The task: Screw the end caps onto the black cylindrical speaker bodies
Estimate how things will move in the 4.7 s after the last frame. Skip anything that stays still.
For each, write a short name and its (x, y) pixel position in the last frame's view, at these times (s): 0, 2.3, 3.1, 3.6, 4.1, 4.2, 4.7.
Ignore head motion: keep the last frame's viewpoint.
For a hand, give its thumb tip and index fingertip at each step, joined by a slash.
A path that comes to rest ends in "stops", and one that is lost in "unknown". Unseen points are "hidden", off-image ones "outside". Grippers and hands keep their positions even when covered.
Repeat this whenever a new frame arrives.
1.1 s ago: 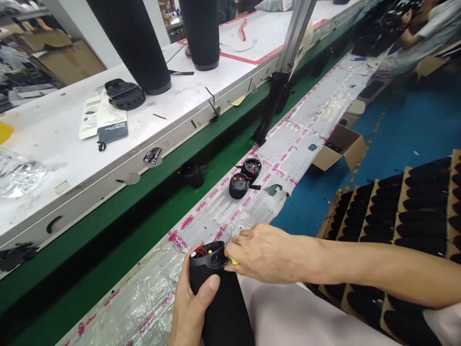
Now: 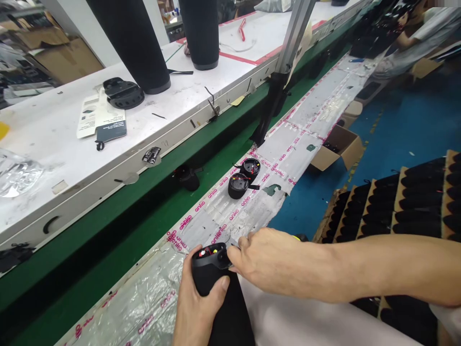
black cylindrical speaker body: (222, 300) (213, 206) (216, 199) stops
black cylindrical speaker body: (187, 178) (187, 178) (187, 178) (148, 213) (201, 278) (213, 272) (220, 280)
yellow and black screwdriver: (234, 252) (238, 186) (238, 189) (239, 190) (244, 193) (248, 214) (256, 266)
left hand: (225, 269)/(202, 248) (215, 204)/(203, 188) (177, 185)/(153, 182) (156, 214)/(141, 214) (181, 254)/(198, 240) (190, 252)/(200, 236) (188, 266)/(205, 240)
right hand: (248, 263)/(247, 268) (233, 191)/(235, 185) (233, 192)/(234, 188) (232, 193)/(235, 189) (238, 196)/(237, 191) (237, 221)/(238, 221) (248, 289)/(233, 262)

